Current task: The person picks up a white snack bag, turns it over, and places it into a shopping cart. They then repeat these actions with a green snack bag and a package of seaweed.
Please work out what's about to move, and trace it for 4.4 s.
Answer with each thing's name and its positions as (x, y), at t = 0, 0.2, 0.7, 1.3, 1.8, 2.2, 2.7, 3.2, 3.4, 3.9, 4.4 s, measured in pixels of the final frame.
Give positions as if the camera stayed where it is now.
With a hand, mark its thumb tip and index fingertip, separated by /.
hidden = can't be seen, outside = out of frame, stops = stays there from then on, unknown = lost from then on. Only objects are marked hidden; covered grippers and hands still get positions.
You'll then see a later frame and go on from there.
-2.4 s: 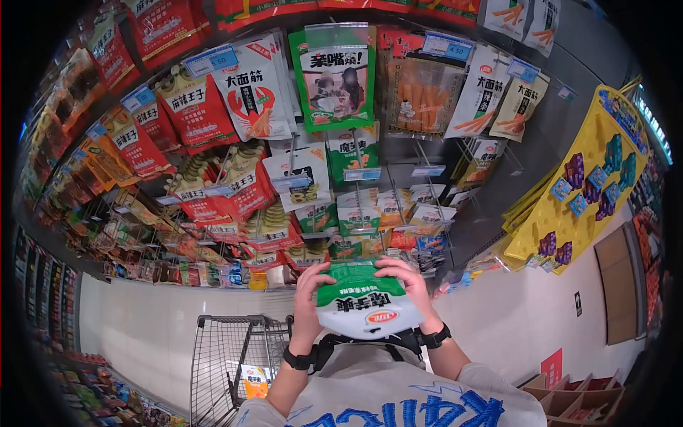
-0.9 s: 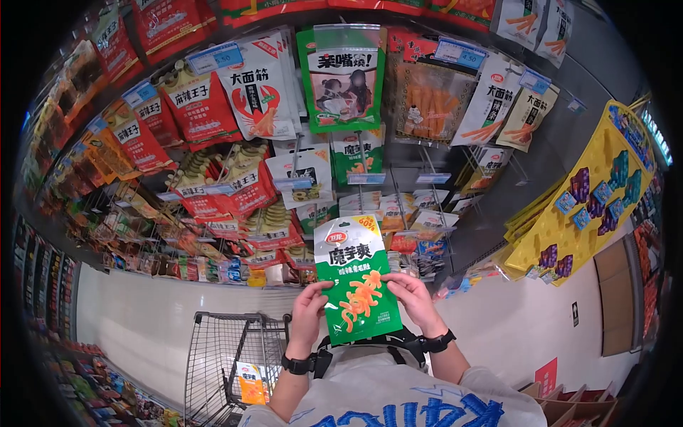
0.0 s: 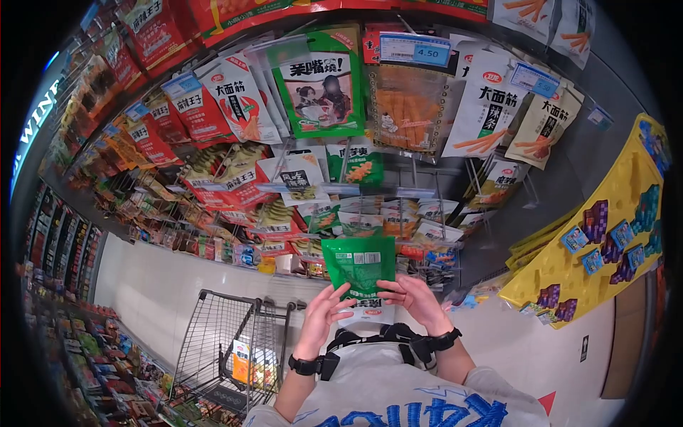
green and white konjac snack bag: (361, 275) (371, 280) (339, 300) (246, 342) (216, 390) (210, 376) (230, 363) (233, 359) stops
left hand: (333, 299)/(340, 283) (346, 304)/(350, 289) (301, 328)/(320, 312) (236, 394)/(235, 384) (198, 418)/(198, 411) (201, 407)/(200, 403) (221, 381)/(219, 381) (225, 373)/(226, 373) (228, 371)/(228, 373) (225, 371)/(224, 373) (201, 373)/(199, 370)
right hand: (403, 279)/(387, 278) (415, 277)/(399, 276) (378, 300)/(367, 301) (265, 370)/(261, 362) (205, 375)/(202, 362) (202, 356)/(201, 352) (221, 342)/(217, 337) (226, 340)/(227, 343) (235, 342)/(235, 344) (236, 346)/(235, 343) (226, 335)/(226, 336)

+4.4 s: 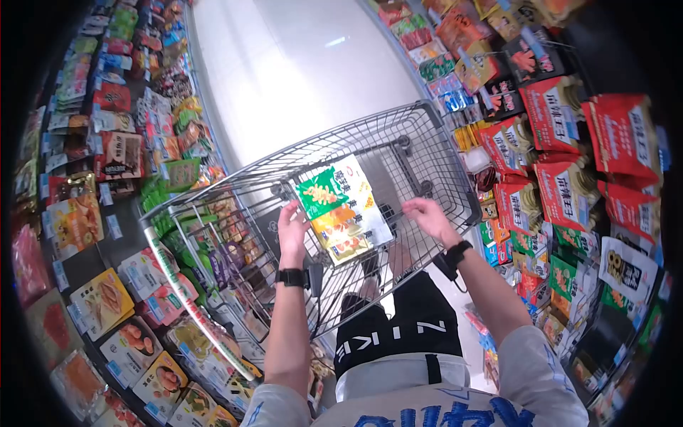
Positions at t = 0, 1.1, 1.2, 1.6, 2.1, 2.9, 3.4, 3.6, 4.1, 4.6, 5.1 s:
green and white konjac snack bag: (623, 297) (623, 297) (623, 297) (623, 297) (623, 297) (619, 308) (604, 347) (593, 363) (578, 374) (579, 376) (577, 380)
left hand: (302, 215)/(298, 202) (500, 358)/(505, 344) (521, 362)/(526, 350) (564, 365)/(566, 356) (602, 340)/(604, 332) (615, 310)/(617, 302) (599, 347)/(602, 341) (590, 364)/(594, 359) (570, 386)/(575, 375) (567, 387)/(577, 371) (557, 402)/(569, 385)
right hand: (410, 211)/(403, 207) (552, 363)/(556, 354) (553, 361)/(557, 353) (561, 365)/(561, 359) (597, 346)/(603, 339) (613, 326)/(613, 325) (600, 367)/(601, 362) (589, 377)/(590, 372) (565, 393)/(568, 381) (567, 397)/(570, 388) (557, 395)/(560, 387)

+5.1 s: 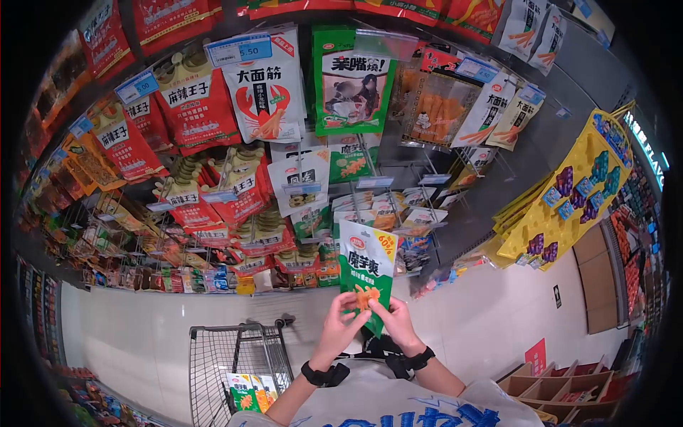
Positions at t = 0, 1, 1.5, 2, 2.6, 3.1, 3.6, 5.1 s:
green and white konjac snack bag: (366, 274) (395, 263) (396, 255) (380, 265) (393, 272) (398, 297) (400, 276) (382, 327)
left hand: (366, 314)/(354, 296) (388, 292)/(376, 276) (407, 296)/(392, 278) (380, 293)/(369, 279) (378, 297)/(376, 288) (375, 298)/(370, 285) (383, 295)/(363, 270) (351, 347)/(361, 335)
right hand: (372, 305)/(368, 298) (417, 292)/(410, 285) (410, 293)/(403, 285) (399, 308)/(399, 292) (412, 292)/(409, 282) (409, 288)/(411, 278) (421, 283)/(423, 262) (404, 303)/(393, 311)

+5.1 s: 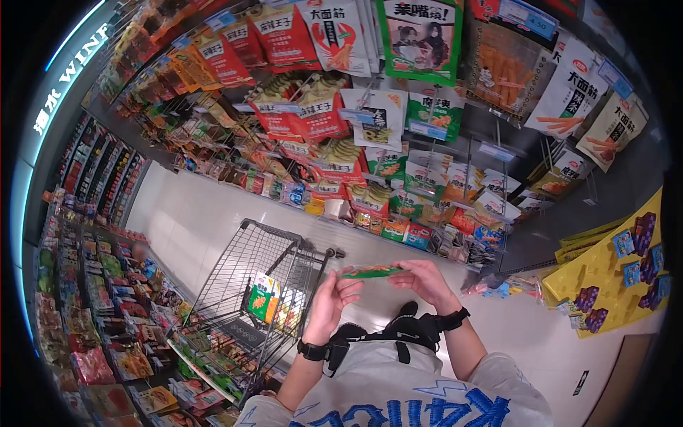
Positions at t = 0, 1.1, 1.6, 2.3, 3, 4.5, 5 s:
green and white konjac snack bag: (369, 272) (221, 319) (210, 332) (245, 303) (255, 293) stops
left hand: (331, 273)/(350, 270) (216, 356)/(216, 345) (205, 360)/(204, 354) (236, 319)/(234, 318) (242, 302)/(248, 306) (266, 351)/(262, 341) (311, 304)/(308, 289)
right hand: (406, 262)/(392, 265) (222, 334)/(221, 325) (206, 310)/(206, 304) (244, 286)/(246, 282) (258, 285)/(259, 274) (282, 321)/(287, 317) (340, 272)/(340, 272)

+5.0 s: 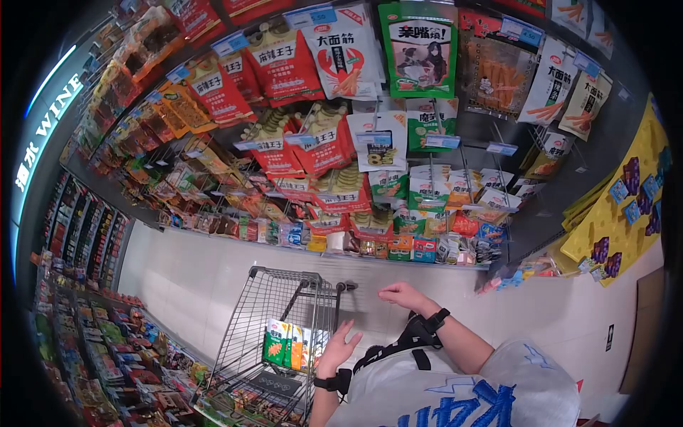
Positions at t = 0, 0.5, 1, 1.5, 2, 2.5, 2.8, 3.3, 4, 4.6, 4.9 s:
white seaweed snack package: (379, 141) (379, 141) (379, 141) (380, 141) (381, 171) (387, 199) (398, 223) (409, 211) (357, 212) (390, 214) (405, 198)
left hand: (360, 334)/(351, 320) (411, 279)/(398, 264) (386, 225)/(373, 213) (361, 152)/(351, 140) (362, 184)/(364, 178) (374, 221)/(371, 213) (389, 247)/(384, 238) (408, 242)/(395, 223) (353, 233)/(360, 226) (368, 234)/(365, 217) (375, 241)/(368, 223)
right hand: (381, 295)/(379, 296) (431, 246)/(424, 248) (421, 203)/(417, 203) (396, 149)/(404, 133) (397, 182)/(395, 180) (407, 222)/(403, 218) (418, 238)/(412, 230) (423, 237)/(420, 227) (371, 251)/(374, 231) (405, 236)/(400, 232) (411, 227)/(408, 225)

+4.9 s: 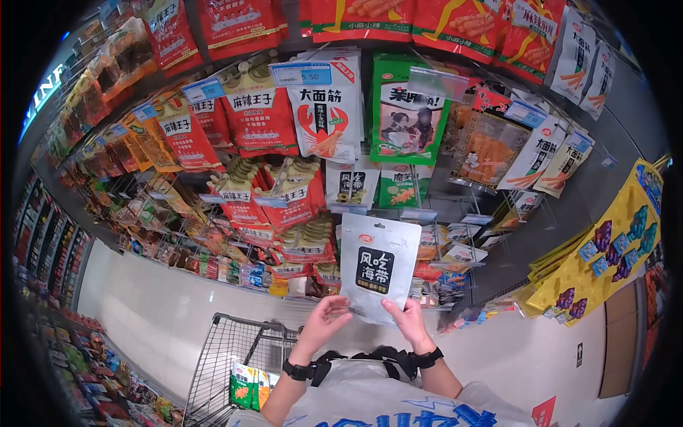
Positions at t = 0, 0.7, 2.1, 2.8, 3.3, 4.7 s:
white seaweed snack package: (377, 268) (333, 284) (361, 312) (366, 298) (355, 300) (356, 311)
left hand: (349, 317)/(341, 297) (324, 301)/(339, 296) (337, 303)/(335, 291) (335, 299)/(346, 297) (309, 290)/(338, 299) (316, 357)/(327, 343)
right hand: (384, 303)/(381, 299) (368, 307)/(377, 283) (381, 305)/(382, 294) (390, 300)/(391, 282) (401, 285)/(379, 295) (384, 311)/(372, 306)

